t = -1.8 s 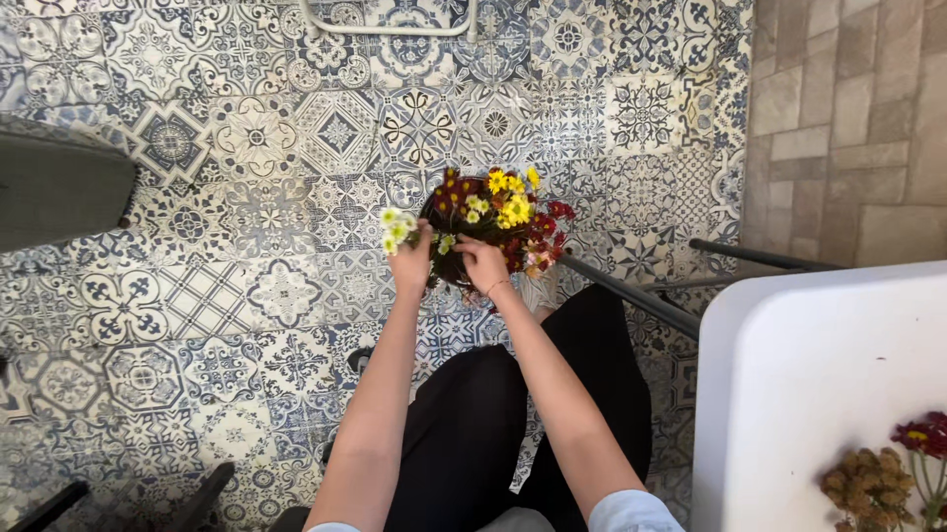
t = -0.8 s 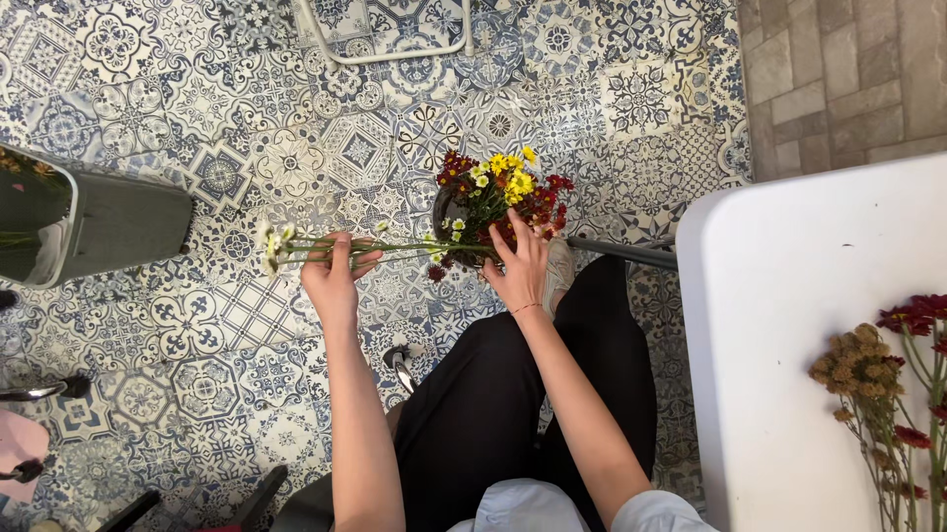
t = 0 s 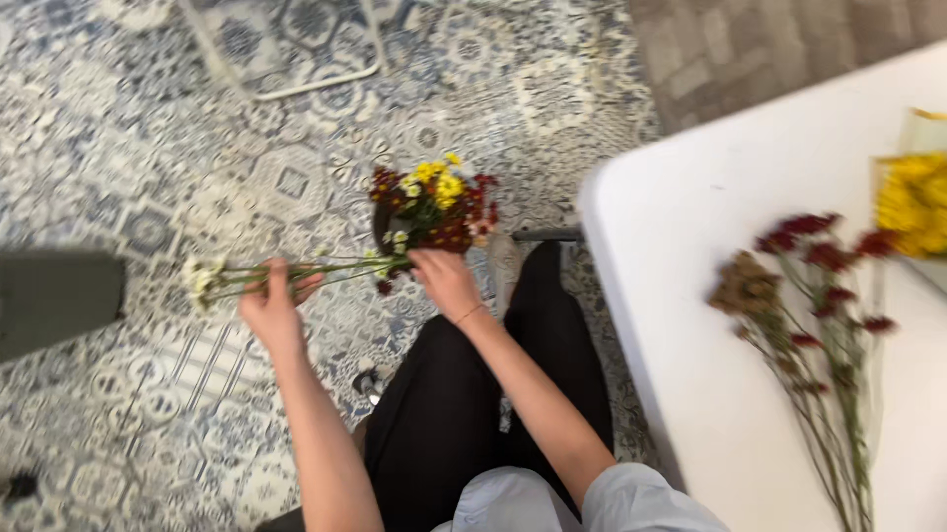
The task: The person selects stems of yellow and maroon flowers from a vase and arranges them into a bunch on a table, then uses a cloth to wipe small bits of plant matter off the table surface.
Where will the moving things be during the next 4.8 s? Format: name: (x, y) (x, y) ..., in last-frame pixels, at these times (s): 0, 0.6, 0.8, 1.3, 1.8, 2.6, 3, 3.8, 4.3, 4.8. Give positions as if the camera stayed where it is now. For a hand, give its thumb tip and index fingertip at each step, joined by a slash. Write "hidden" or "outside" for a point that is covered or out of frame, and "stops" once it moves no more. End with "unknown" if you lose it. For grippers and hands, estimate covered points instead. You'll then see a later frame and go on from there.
white chrysanthemum stem: (293, 273) (704, 291) (842, 387) (821, 388) (814, 376) (805, 366) stops
left hand: (279, 263)/(282, 262) (779, 410)/(763, 341) (892, 480)/(873, 401) (867, 433)/(819, 390) (818, 407)/(793, 392) (526, 272)/(524, 265) (399, 265)/(402, 263) (432, 275)/(424, 263) (460, 252)/(463, 246) (443, 246)/(435, 234)
right hand: (413, 268)/(410, 253) (816, 438)/(813, 423) outside outside (852, 511)/(875, 516) (590, 317)/(591, 311) (485, 273)/(480, 267) (477, 263)/(479, 245) stops

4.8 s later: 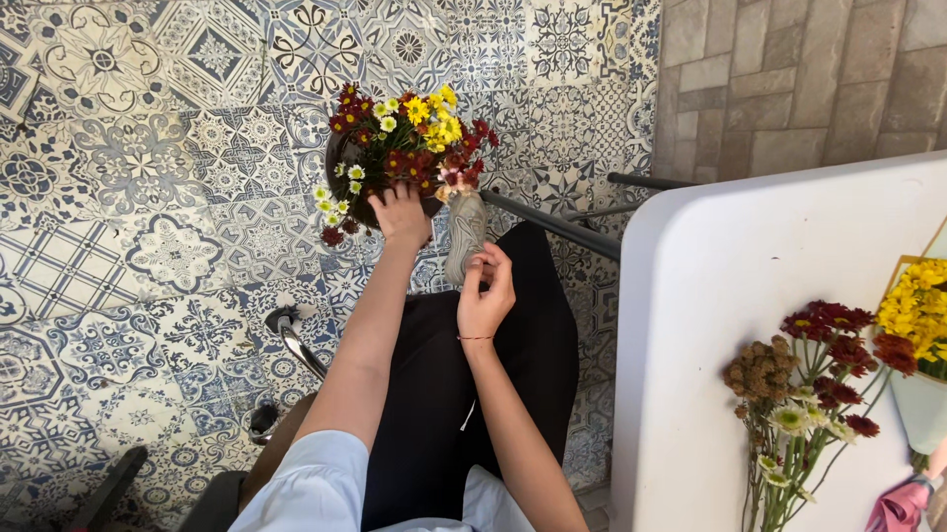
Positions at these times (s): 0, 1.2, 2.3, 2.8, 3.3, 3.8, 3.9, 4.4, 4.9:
peach chrysanthemum stem: (453, 183) (456, 184) (453, 216) (370, 206) (228, 243) (162, 264) (167, 262) stops
left hand: (419, 211)/(411, 191) (378, 206)/(407, 215) (345, 188)/(348, 184) (398, 235)/(372, 205) (283, 219)/(295, 214) (210, 240)/(220, 234) (218, 239)/(228, 234) stops
right hand: (479, 261)/(485, 245) (426, 195)/(443, 187) (431, 220)/(431, 207) (378, 220)/(387, 212) (370, 251)/(358, 239) (407, 223)/(415, 236) (409, 224)/(411, 223) (404, 230)/(407, 194) (403, 227)/(408, 216)

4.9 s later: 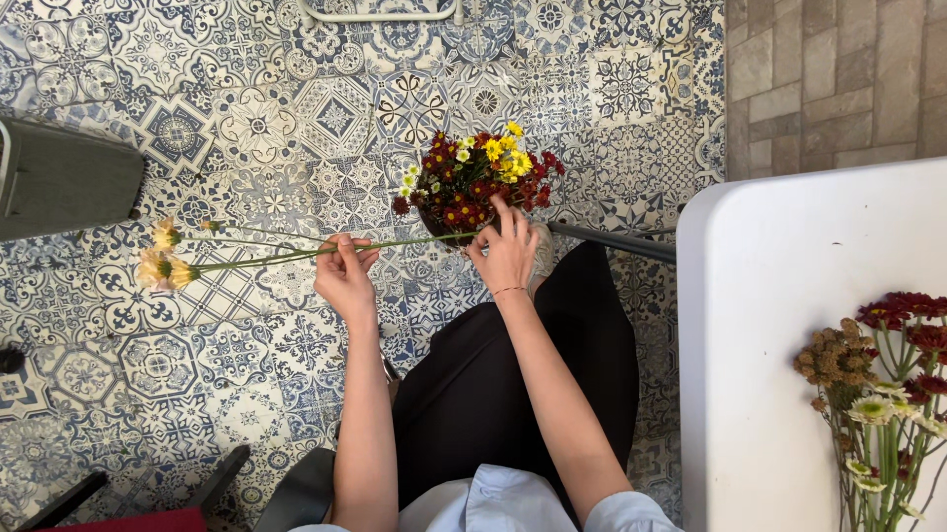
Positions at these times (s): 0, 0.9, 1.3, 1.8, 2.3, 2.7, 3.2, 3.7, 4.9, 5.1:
peach chrysanthemum stem: (311, 253) (280, 165) (685, 286) (844, 426) (818, 421) (848, 429) (845, 435) (846, 452) (840, 420) (840, 420)
left hand: (341, 239)/(346, 237) (418, 262)/(385, 250) outside outside outside outside outside outside (476, 186)/(473, 169) (478, 198)/(474, 182)
right hand: (480, 242)/(484, 230) (532, 310)/(523, 296) outside outside outside outside outside outside (481, 249)/(477, 241) (483, 246)/(480, 238)

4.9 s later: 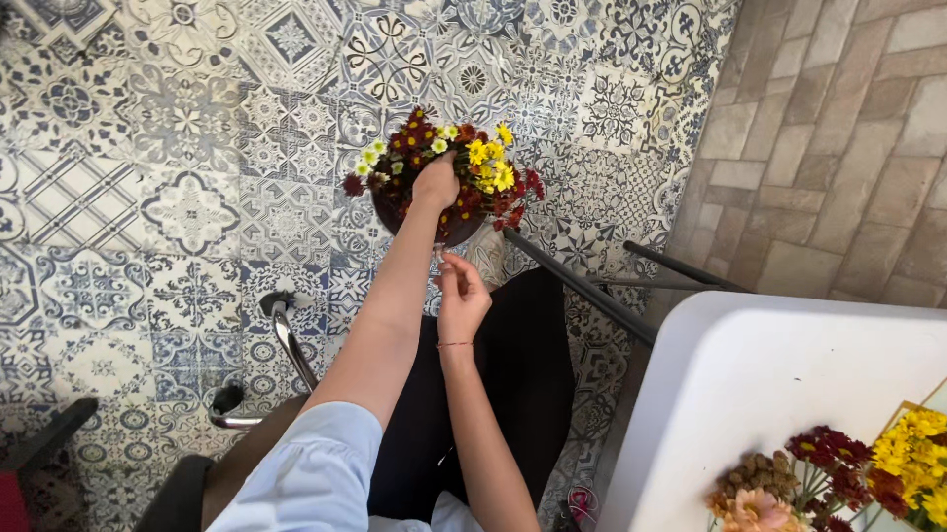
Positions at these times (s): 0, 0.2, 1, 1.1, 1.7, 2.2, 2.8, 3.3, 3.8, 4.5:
yellow chrysanthemum stem: (490, 161) (490, 161) (477, 172) (476, 170) (458, 180) (392, 154) (256, 227) (252, 228) (247, 224) (199, 246)
left hand: (451, 178)/(452, 157) (448, 190)/(446, 170) (449, 191)/(449, 176) (444, 194)/(448, 181) (432, 205)/(435, 187) (401, 176)/(401, 159) (213, 244)/(218, 237) (206, 246)/(211, 243) (204, 245)/(210, 242) (195, 369)/(190, 325)
right hand: (446, 266)/(444, 256) (448, 262)/(447, 252) (448, 257)/(447, 248) (447, 258)/(446, 248) (445, 258)/(444, 249) (445, 262)/(445, 250) (458, 260)/(466, 275) (461, 270)/(471, 259) (455, 273)/(480, 228) (498, 348)/(490, 334)

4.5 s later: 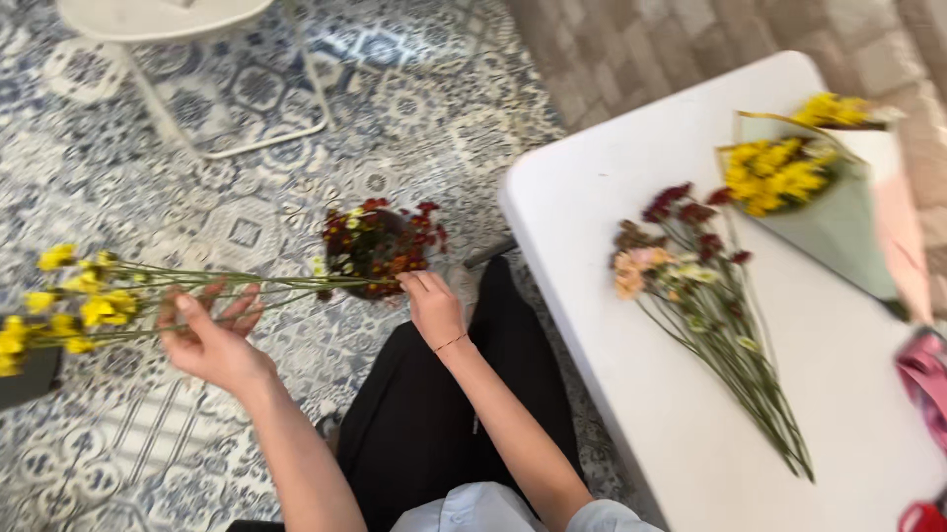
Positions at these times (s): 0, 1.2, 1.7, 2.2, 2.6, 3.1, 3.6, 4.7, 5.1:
yellow chrysanthemum stem: (185, 293) (707, 311) (707, 312) (732, 311) (719, 281) stops
large maroon chrysanthemum stem: (420, 229) (420, 229) (420, 229) (420, 229) (420, 229) (420, 229) (429, 233) (399, 202) (366, 223)
left hand: (181, 300)/(178, 294) (741, 376)/(724, 369) (761, 433)/(774, 389) (754, 423)/(776, 390) (436, 248)/(438, 230) (354, 294)/(339, 290) (359, 292)/(343, 286) (384, 255)/(379, 237) (385, 255)/(385, 254)
right hand: (411, 285)/(399, 278) (812, 488)/(815, 477) (817, 496)/(813, 482) (777, 441)/(780, 430) (489, 302)/(484, 291) (409, 274)/(405, 270) (395, 246)/(385, 246) (377, 233)/(381, 231) (341, 275)/(332, 282)

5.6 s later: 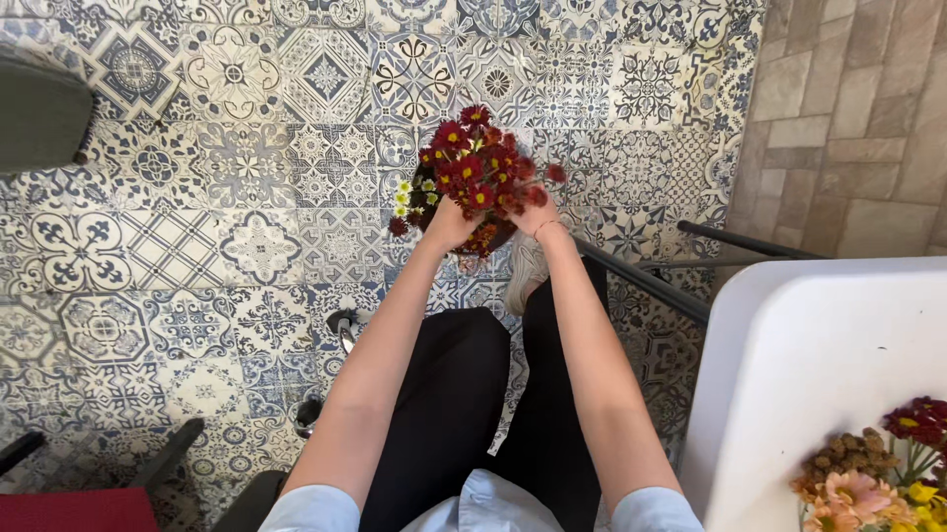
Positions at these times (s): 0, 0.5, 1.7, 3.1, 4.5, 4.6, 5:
large maroon chrysanthemum stem: (471, 170) (365, 175) (277, 220) (287, 241) outside outside outside
small red flower sprig: (533, 186) (563, 170) (537, 170) (552, 154) stops
left hand: (485, 201)/(481, 206) (447, 197)/(440, 180) (374, 215)/(365, 207) (343, 231)/(333, 227) outside outside outside
right hand: (501, 214)/(507, 190) (508, 189)/(518, 184) (511, 221)/(519, 206) (484, 255)/(497, 247) outside outside outside

